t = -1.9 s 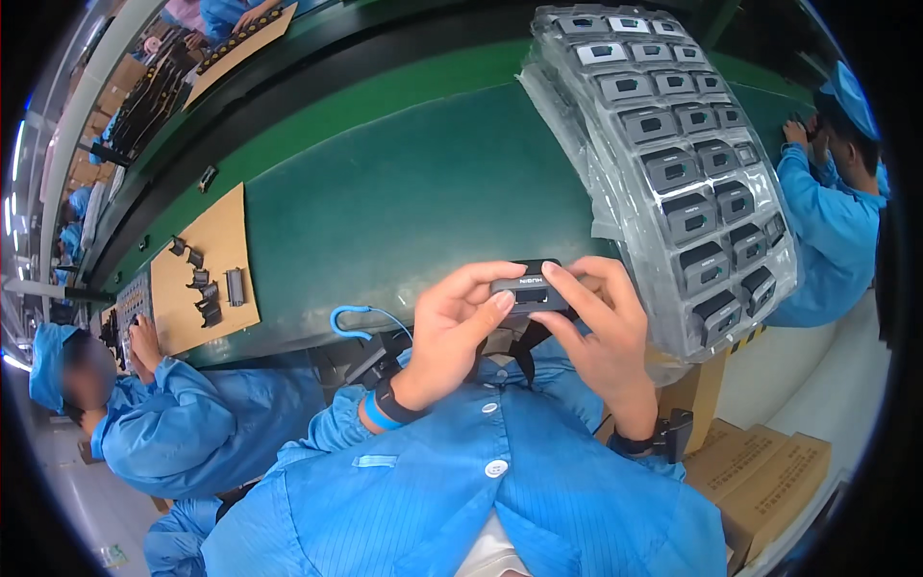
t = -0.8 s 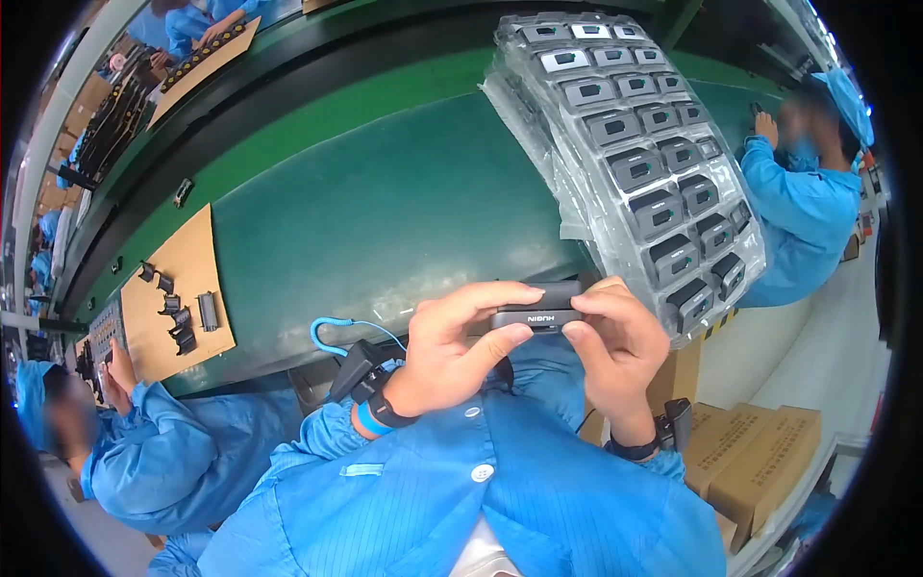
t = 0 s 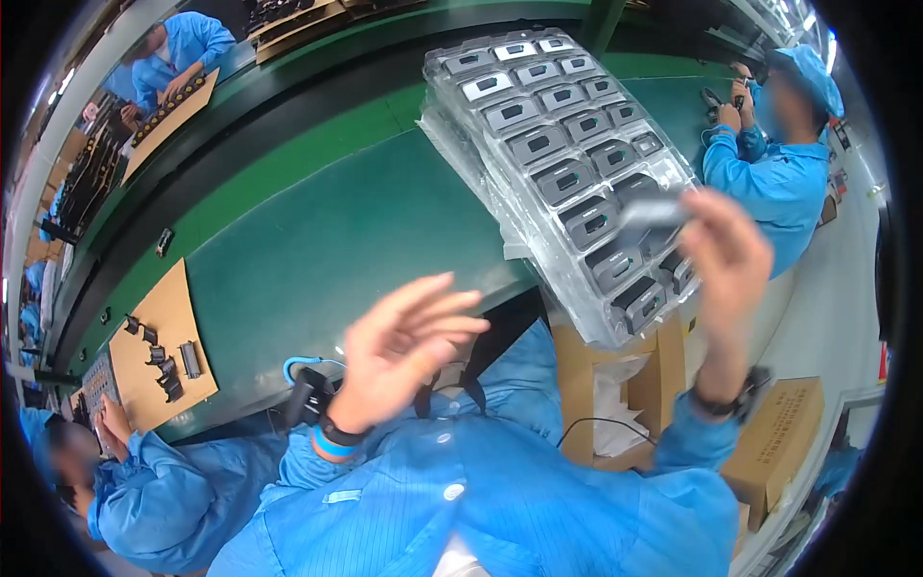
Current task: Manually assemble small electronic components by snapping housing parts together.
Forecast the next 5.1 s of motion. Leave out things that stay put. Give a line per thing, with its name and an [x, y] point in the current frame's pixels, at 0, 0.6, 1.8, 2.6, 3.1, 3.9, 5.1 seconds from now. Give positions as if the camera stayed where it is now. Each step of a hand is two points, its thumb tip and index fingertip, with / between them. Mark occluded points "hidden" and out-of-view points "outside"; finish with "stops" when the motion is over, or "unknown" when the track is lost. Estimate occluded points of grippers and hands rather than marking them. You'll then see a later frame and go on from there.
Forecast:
assembled gray and black device: [653, 216] hidden [671, 174] stops
black housing with circuit board: [164, 242] hidden [383, 261] [427, 271] [390, 283] [375, 270] [423, 281]
gray cover with window: [648, 144] [648, 144] [648, 144] [648, 144] [645, 146] [666, 127] [449, 292]
left hand: [448, 341]/[450, 285] [183, 229]/[177, 222] [430, 277]/[426, 256] [455, 302]/[443, 275] [401, 302]/[388, 282] [408, 275]/[404, 254] [439, 309]/[438, 264]
right hand: [684, 232]/[685, 200] [701, 172]/[695, 162] [461, 274]/[450, 247] [484, 304]/[474, 277] [636, 155]/[643, 159] [680, 134]/[679, 120] [489, 282]/[483, 257]

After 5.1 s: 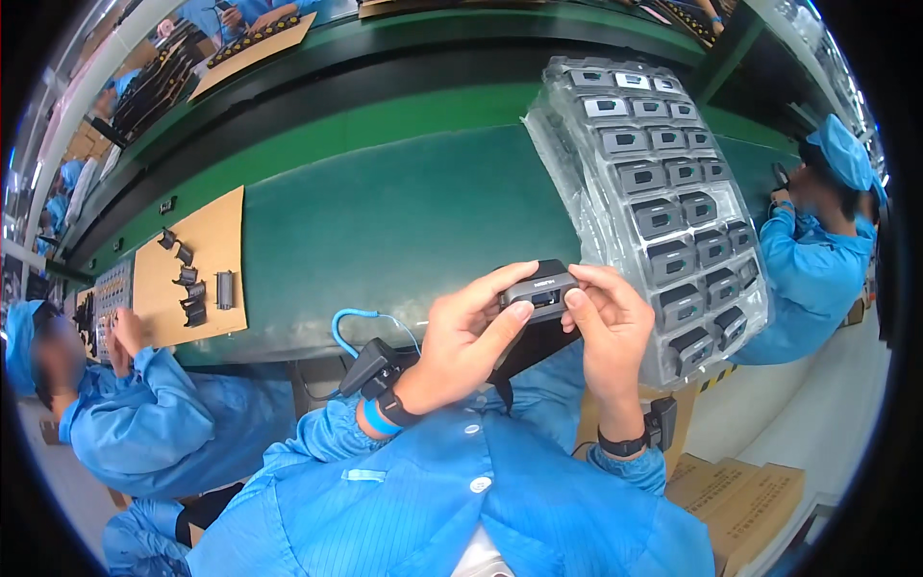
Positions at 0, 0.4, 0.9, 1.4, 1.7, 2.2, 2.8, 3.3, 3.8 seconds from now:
black housing with circuit board: [539, 281] [537, 281] [481, 299] [395, 106] [350, 95] [436, 93] stops
gray cover with window: [539, 296] [538, 295] [481, 307] [393, 102] [351, 91] [436, 90] stops
black housing with circuit board: [167, 205] [167, 205] [167, 205] [200, 177] [185, 183] [478, 244] [572, 330] [550, 350] [372, 238]
left hand: [523, 310]/[530, 266] [520, 315]/[529, 266] [476, 302]/[484, 291] [226, 171]/[212, 168] [196, 182]/[181, 178] [468, 305]/[441, 246] [510, 323]/[509, 300] [520, 338]/[513, 315] [405, 243]/[391, 231]
right hand: [569, 295]/[571, 269] [564, 296]/[568, 271] [518, 308]/[520, 284] [414, 98]/[412, 92] [361, 106]/[362, 89] [471, 282]/[465, 255] [537, 330]/[539, 297] [534, 337]/[537, 310] [482, 277]/[490, 238]

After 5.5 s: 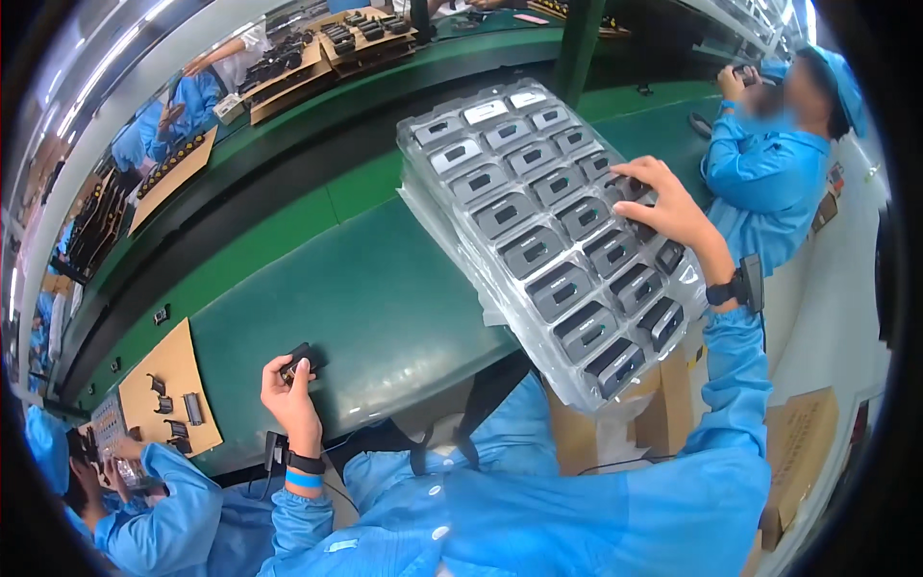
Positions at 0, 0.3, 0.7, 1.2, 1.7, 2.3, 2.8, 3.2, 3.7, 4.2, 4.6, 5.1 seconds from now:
black housing with circuit board: [300, 364] [303, 364] [303, 362] [300, 366] [299, 363] [297, 363] [308, 363] [302, 366] [315, 382] [379, 375] [391, 373] [411, 371]
gray cover with window: hidden hidden hidden hidden hidden hidden hidden [575, 193] [364, 286] [361, 301] stops
black housing with circuit board: [630, 188] [627, 193] [625, 195] [626, 197] [629, 191] [610, 191] [588, 192] [561, 193] [357, 289] [356, 304] stops
gray cover with window: [671, 255] [671, 255] [671, 255] [671, 255] [671, 255] [671, 255] [671, 255] [671, 255] [671, 255] [682, 254] [689, 253] [431, 386]
left hand: [304, 362]/[293, 357] [305, 362]/[294, 356] [304, 361]/[294, 355] [304, 364]/[292, 358] [302, 362]/[291, 356] [299, 363]/[288, 357] [312, 363]/[299, 357] [305, 366]/[293, 360] [313, 389]/[300, 379] [383, 380]/[368, 361] [376, 375]/[379, 357] [378, 398]/[400, 372]
right hand: [625, 214]/[620, 177] [628, 218]/[623, 175] [654, 199]/[642, 173] [645, 200]/[627, 182] [631, 199]/[633, 181] [619, 193]/[641, 182] [642, 187]/[644, 178] [602, 218]/[588, 192] [377, 318]/[368, 290] [678, 258]/[688, 256] [676, 259]/[682, 252] [451, 385]/[442, 355]

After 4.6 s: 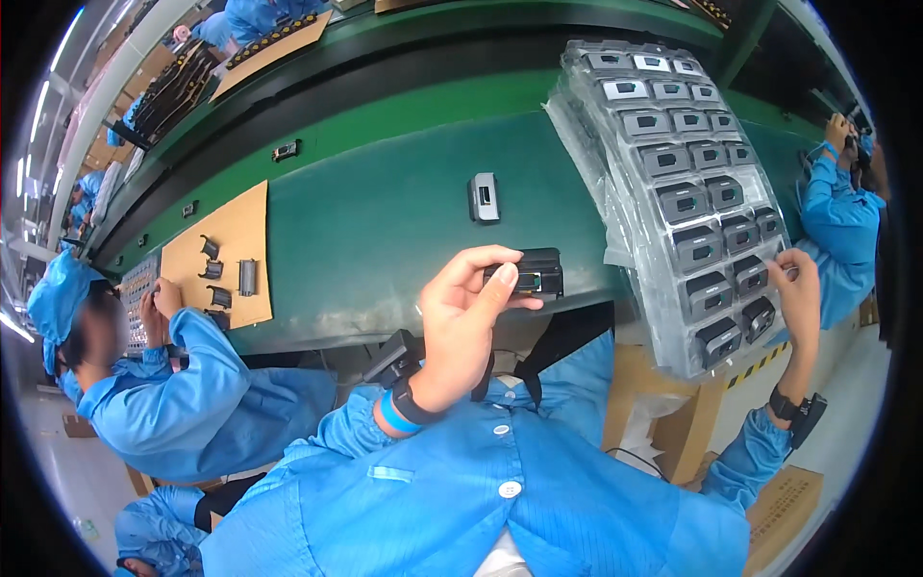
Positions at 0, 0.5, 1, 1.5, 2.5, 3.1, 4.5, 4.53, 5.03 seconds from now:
black housing with circuit board: [526, 274] [552, 277] [546, 277] [545, 299] hidden hidden hidden hidden hidden
gray cover with window: [486, 198] [486, 198] [486, 198] [486, 198] [486, 198] [486, 198] [508, 240] stops
black housing with circuit board: [479, 199] [479, 199] [479, 199] [479, 199] [479, 199] [479, 199] [454, 253] [457, 253] [463, 250]
gray cover with window: [783, 268] [559, 302] [549, 299] [543, 316] hidden hidden hidden hidden hidden
black housing with circuit board: [286, 150] [286, 150] [286, 150] [286, 150] [286, 150] [322, 145] [353, 240] stops
left hand: [510, 272]/[516, 254] [508, 297]/[535, 276] [521, 313]/[533, 275] [523, 331]/[536, 293] [311, 153]/[299, 144] [345, 157]/[330, 146] [444, 248]/[451, 238] [444, 249]/[451, 239] [460, 253]/[462, 238]
right hand: [774, 268]/[779, 264] [588, 304]/[590, 269] [581, 301]/[582, 270] [572, 306]/[578, 278] [775, 183]/[771, 180] [766, 268]/[767, 238] [496, 246]/[497, 238] [492, 248]/[492, 240] [483, 250]/[486, 244]

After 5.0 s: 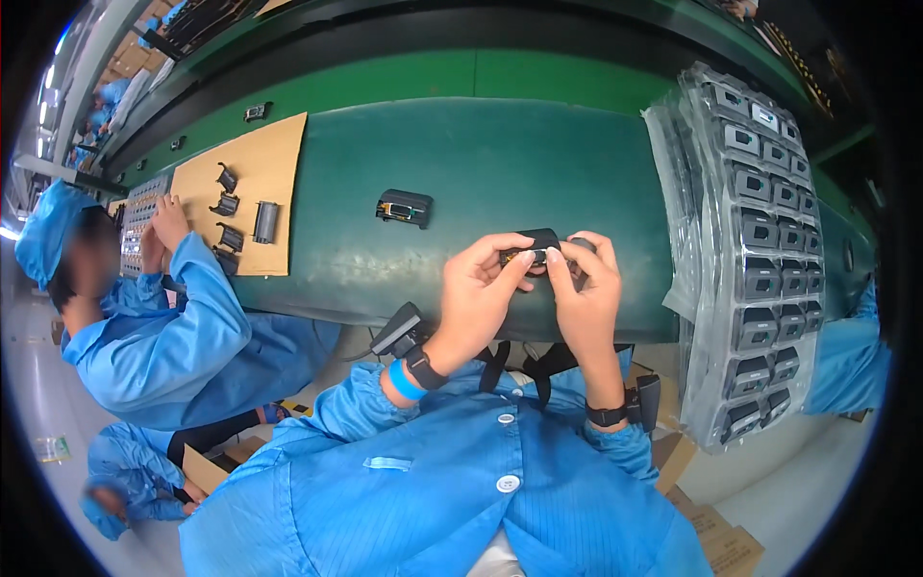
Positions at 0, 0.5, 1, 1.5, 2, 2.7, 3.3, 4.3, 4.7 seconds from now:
gray cover with window: [580, 254] [601, 272] [588, 292] [547, 274] [546, 277] [807, 413] [804, 347] hidden hidden
black housing with circuit board: [529, 251] [501, 247] [507, 255] [543, 255] [550, 260] [804, 415] [803, 349] hidden hidden
clear plastic tray of devices: [764, 248] [764, 248] [764, 248] [764, 248] [764, 248] [764, 248] [764, 248] [772, 252] [789, 255]
left hand: [528, 256]/[533, 238] [517, 246]/[504, 227] [518, 253]/[506, 237] [513, 260]/[536, 253] [524, 276]/[534, 248] [608, 371]/[629, 351] [618, 62]/[616, 47] [714, 87]/[699, 80] [721, 74]/[709, 72]
right hand: [550, 256]/[553, 249] [605, 262]/[604, 235] [616, 287]/[616, 270] [576, 274]/[577, 257] [572, 277]/[580, 254] [814, 422]/[823, 403] [824, 369]/[845, 355] [752, 429]/[746, 439] [781, 417]/[774, 433]

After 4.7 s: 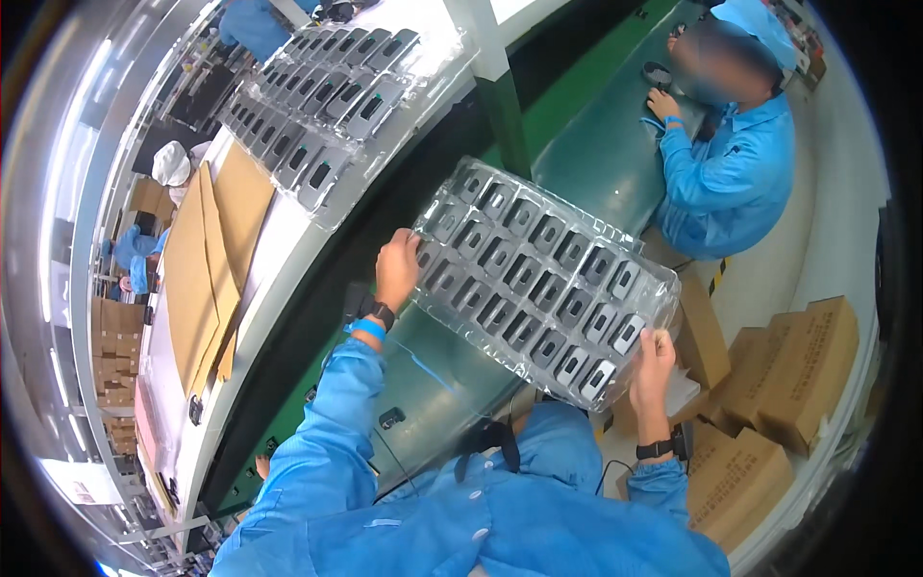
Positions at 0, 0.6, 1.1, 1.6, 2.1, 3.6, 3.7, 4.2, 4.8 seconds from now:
clear plastic tray of devices: [534, 281] [534, 282] [530, 283] [574, 335] [551, 359] [305, 89] [319, 84] [295, 118] [284, 170]
left hand: [415, 237]/[412, 236] [408, 247]/[407, 249] [416, 246]/[411, 254] [415, 329]/[407, 328] [310, 333]/[311, 330] [209, 107]/[195, 108] [215, 104]/[202, 105] [228, 111]/[226, 103] [381, 448]/[384, 439]
right hand: [646, 332]/[648, 345] [635, 331]/[651, 336] [634, 329]/[650, 334] [739, 365]/[743, 343] [834, 396]/[832, 341] [366, 65]/[388, 69] [371, 64]/[394, 68] [365, 87]/[378, 95] [446, 315]/[447, 309]

